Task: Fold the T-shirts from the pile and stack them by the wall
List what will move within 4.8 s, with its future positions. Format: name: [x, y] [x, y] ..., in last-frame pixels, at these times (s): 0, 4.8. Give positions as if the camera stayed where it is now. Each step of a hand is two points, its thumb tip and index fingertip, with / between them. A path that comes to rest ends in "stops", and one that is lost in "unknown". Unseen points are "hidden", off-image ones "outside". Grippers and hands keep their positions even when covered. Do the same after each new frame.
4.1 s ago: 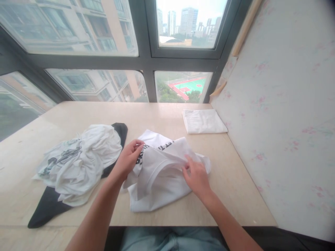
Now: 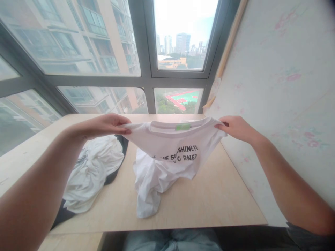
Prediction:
white sleeveless T-shirt with black lettering: [165, 157] [168, 150]
right hand: [215, 126]/[224, 132] [238, 164]/[235, 161]

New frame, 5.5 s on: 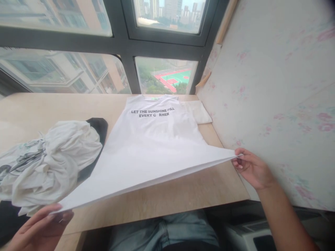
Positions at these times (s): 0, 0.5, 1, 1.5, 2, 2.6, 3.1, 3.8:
white sleeveless T-shirt with black lettering: [153, 139] [153, 147] [154, 146] [155, 148] [155, 147] [156, 148] stops
right hand: [239, 155]/[236, 154] [219, 172]/[218, 169] [220, 169]/[218, 173] [220, 170]/[217, 170] [195, 195]/[196, 203] [181, 193]/[178, 197] [182, 198]/[178, 202] [217, 183]/[209, 181]

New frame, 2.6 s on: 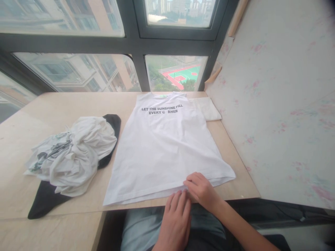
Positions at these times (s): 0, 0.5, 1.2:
left hand: [188, 214]/[192, 197] [169, 201]/[173, 193] [135, 198]/[143, 192]
right hand: [189, 185]/[186, 188] [189, 189]/[186, 193] [225, 178]/[216, 176]

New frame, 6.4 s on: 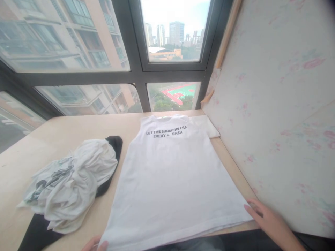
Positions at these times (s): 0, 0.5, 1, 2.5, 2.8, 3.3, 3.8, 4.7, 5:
white sleeveless T-shirt with black lettering: [172, 173] [172, 171] [168, 166] [168, 164] [168, 164] [167, 163] [167, 163] [167, 165] [169, 167]
right hand: [245, 208]/[244, 204] [195, 148]/[193, 148] [145, 122]/[141, 118] [147, 121]/[143, 120] [147, 121]/[143, 119] [147, 120]/[143, 119] [147, 120]/[143, 120] [146, 119]/[144, 118] [168, 115]/[167, 113]

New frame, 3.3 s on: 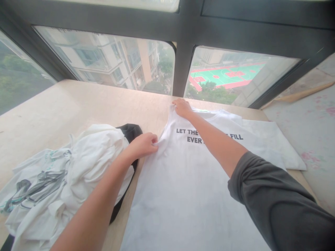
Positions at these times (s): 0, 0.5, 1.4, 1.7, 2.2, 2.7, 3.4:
white sleeveless T-shirt with black lettering: [202, 183] [202, 183] [200, 183] [200, 185] [201, 177] [201, 179] [202, 192]
left hand: [155, 148]/[154, 147] [158, 146]/[160, 144] [151, 141]/[150, 141] [148, 141]/[148, 140] [259, 215]/[254, 188] [273, 238]/[266, 207] outside
right hand: [178, 107]/[172, 104] [178, 107]/[172, 105] [177, 105]/[173, 102] [214, 106]/[211, 103] [235, 113]/[234, 112] [257, 120]/[252, 119] [276, 151]/[271, 146]

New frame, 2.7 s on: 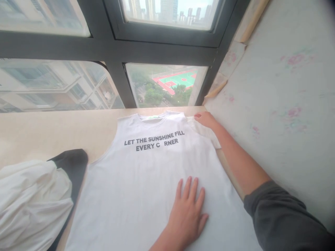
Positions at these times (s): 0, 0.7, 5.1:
white sleeveless T-shirt with black lettering: [160, 185] [160, 199] [182, 185]
left hand: [209, 216]/[205, 190] outside unknown
right hand: [196, 118]/[194, 117] [211, 140]/[208, 137] [140, 120]/[140, 119]

